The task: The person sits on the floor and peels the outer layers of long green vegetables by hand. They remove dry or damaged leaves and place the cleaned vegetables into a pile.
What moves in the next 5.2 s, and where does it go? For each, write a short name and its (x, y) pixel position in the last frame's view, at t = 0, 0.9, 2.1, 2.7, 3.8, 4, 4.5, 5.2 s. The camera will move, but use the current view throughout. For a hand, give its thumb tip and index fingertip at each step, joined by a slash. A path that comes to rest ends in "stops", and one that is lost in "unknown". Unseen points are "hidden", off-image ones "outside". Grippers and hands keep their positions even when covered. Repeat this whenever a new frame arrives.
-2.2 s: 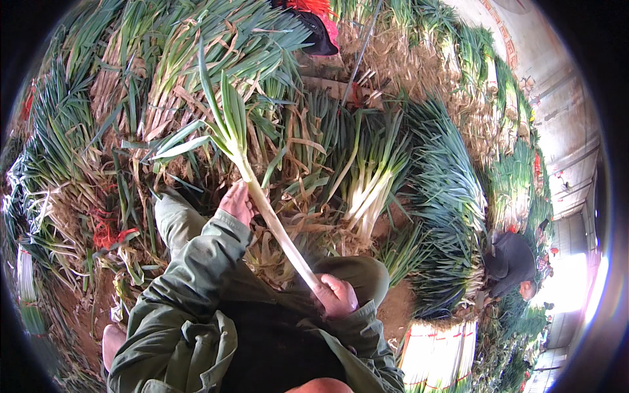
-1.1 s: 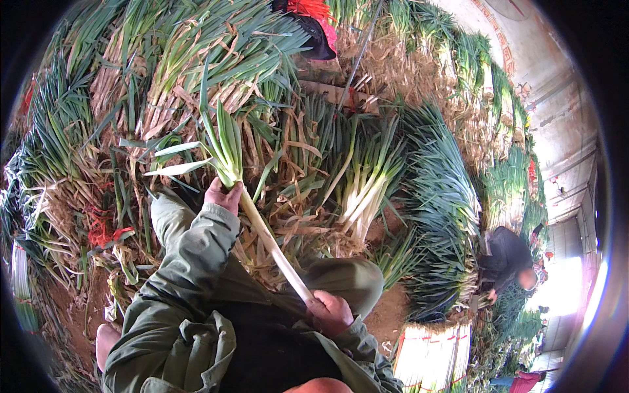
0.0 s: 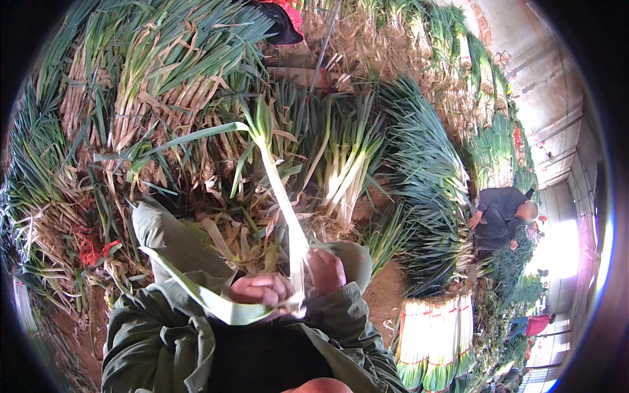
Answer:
long green onion: (269, 162) (288, 155) (262, 232) (260, 235) (253, 232) (230, 205) (158, 167) (172, 162)
left hand: (283, 309)/(268, 309) (268, 262)/(273, 253) (265, 228)/(278, 232) (265, 241)/(276, 231) (263, 238)/(271, 226) (210, 185)/(225, 193) (117, 138)/(128, 146) (135, 137)/(148, 142)
right hand: (310, 252)/(304, 260) (333, 270)/(333, 274) (283, 247)/(295, 247) (311, 229)/(318, 236) (326, 225)/(320, 227) (350, 238)/(342, 243) (398, 294)/(405, 294) (241, 286)/(239, 259)

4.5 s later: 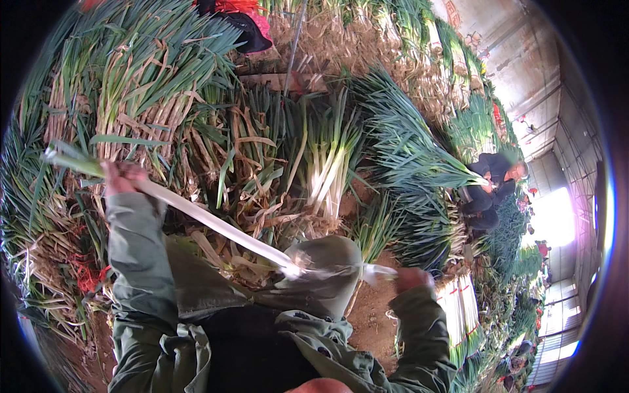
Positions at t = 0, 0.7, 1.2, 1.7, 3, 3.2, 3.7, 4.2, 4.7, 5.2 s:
long green onion: (143, 185) (156, 178) (176, 180) (157, 180) (341, 52) (353, 113) (344, 163) stops
left hand: (101, 161)/(112, 167) (118, 158)/(131, 162) (130, 160)/(143, 164) (109, 163)/(121, 166) (240, 193)/(240, 192) (233, 241)/(231, 243) (246, 240)/(241, 246) (250, 245)/(247, 244) (249, 247)/(246, 245) (248, 251)/(245, 251)
right hand: (393, 282)/(400, 281) (236, 293)/(231, 266) (310, 240)/(325, 227) (369, 231)/(367, 232) (353, 142)/(354, 148) (341, 153)/(340, 159) (333, 185)/(344, 185) (234, 210)/(244, 210) (256, 212)/(268, 209) (260, 208)/(258, 210)

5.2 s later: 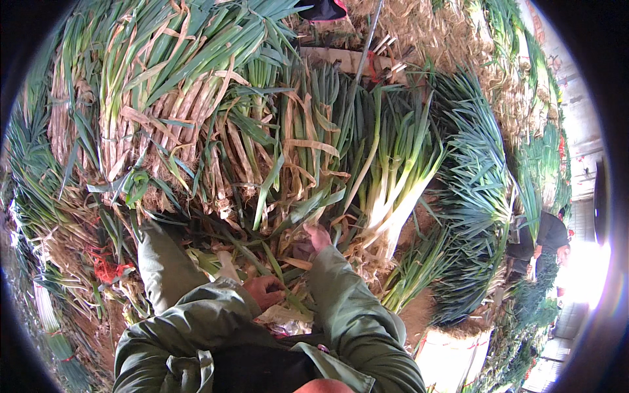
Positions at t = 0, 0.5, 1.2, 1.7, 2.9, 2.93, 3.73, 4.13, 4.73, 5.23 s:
long green onion: hidden hidden hidden hidden (333, 158) (335, 157) (216, 190) (209, 203) (240, 206) (237, 195)
bunch of unpeeled green onions: (307, 157) (281, 139) (300, 162) stops
left hand: (282, 293)/(278, 288) (280, 292)/(277, 285) (278, 288)/(274, 284) (278, 291)/(273, 286) (286, 282)/(280, 277) (287, 281)/(281, 276) (220, 147)/(238, 133) (218, 174)/(217, 150) (250, 186)/(241, 160) (251, 172)/(235, 154)
right hand: (306, 224)/(303, 223) (267, 225)/(271, 216) (299, 232)/(300, 232) (289, 235)/(288, 235) (324, 195)/(325, 200) (328, 192)/(324, 198) (250, 321)/(261, 309) (254, 327)/(258, 311) (265, 321)/(270, 307) (270, 309)/(279, 299)

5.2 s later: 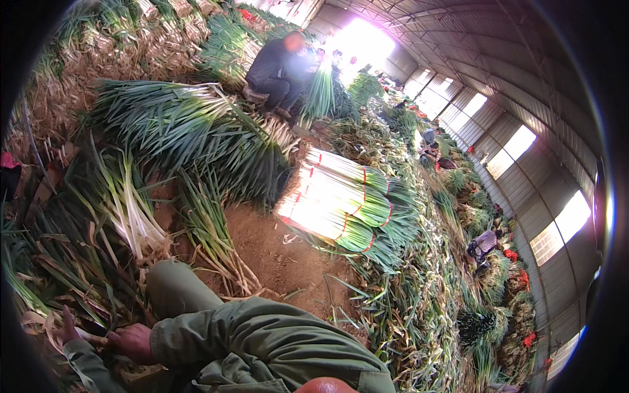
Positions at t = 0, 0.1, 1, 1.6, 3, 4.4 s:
long green onion: (57, 324) (56, 325) (64, 317) (54, 301) (116, 140) (89, 280)
left hand: (58, 311)/(50, 315) (57, 314)/(52, 318) (70, 317)/(71, 320) (108, 351)/(109, 350) (134, 367)/(102, 355) (115, 387)/(132, 392)
right hand: (122, 350)/(118, 340) (124, 352)/(118, 342) (118, 348)/(113, 339) (121, 334)/(118, 333) (123, 109)/(116, 119) (93, 256)/(91, 246)

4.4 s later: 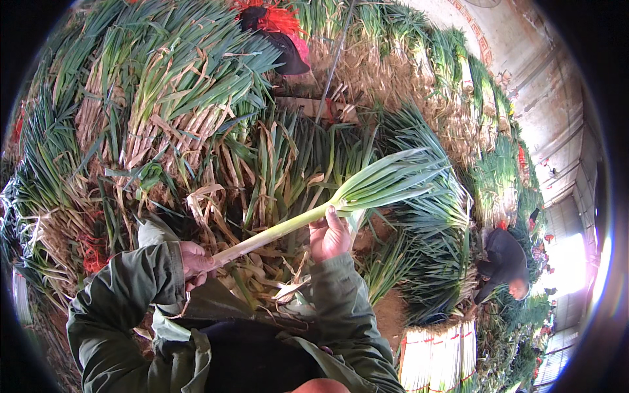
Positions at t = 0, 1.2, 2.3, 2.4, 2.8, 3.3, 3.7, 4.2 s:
long green onion: (313, 215) (238, 135) (310, 230) (311, 231) (304, 235) (307, 243) (305, 249) (291, 250)
left hand: (213, 260)/(210, 275) (183, 199)/(179, 209) (177, 235)/(168, 231) (184, 219)/(183, 212) (289, 244)/(294, 223) (292, 248)/(298, 232) (285, 241)/(286, 239) (275, 231)/(273, 229)
right hand: (331, 210)/(335, 202) (325, 296)/(322, 286) (348, 236)/(329, 213) (343, 239)/(326, 218) (330, 246)/(317, 223) (323, 253)/(315, 230) (318, 261)/(305, 238) (297, 264)/(290, 232)

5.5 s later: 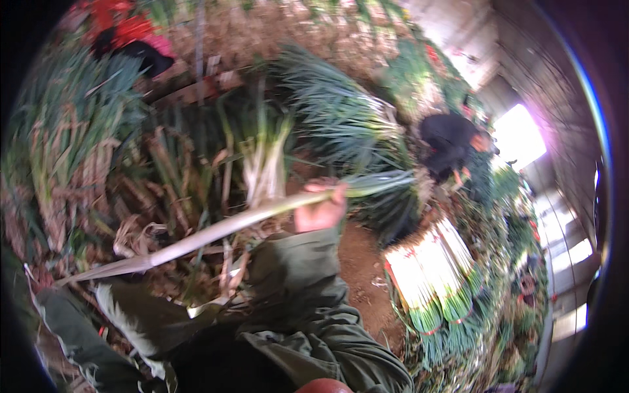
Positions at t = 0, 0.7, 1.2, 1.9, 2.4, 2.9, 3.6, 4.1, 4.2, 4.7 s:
long green onion: (290, 203) (332, 216) (316, 198) (266, 130) (288, 84) (263, 150) (246, 150) stops
long green onion: hidden hidden hidden hidden (172, 193) (173, 201) (154, 189) (154, 174) (157, 171) (126, 210)
left hand: (32, 264)/(37, 265) (33, 286)/(32, 290) (177, 254)/(174, 236) (259, 271)/(261, 266) (187, 241)/(184, 233) (191, 238)/(183, 241) (172, 234)/(167, 232) (190, 249)/(193, 239) (181, 248)/(188, 242) (115, 232)/(126, 201)
right hand: (349, 188)/(336, 188) (393, 191)/(384, 191) (355, 161)/(335, 154) (267, 148)/(257, 151) (283, 93)/(280, 95) (257, 172)/(261, 177) (160, 212)/(162, 224) (166, 199)/(164, 204) (177, 196)/(174, 202) (178, 233)/(172, 243)

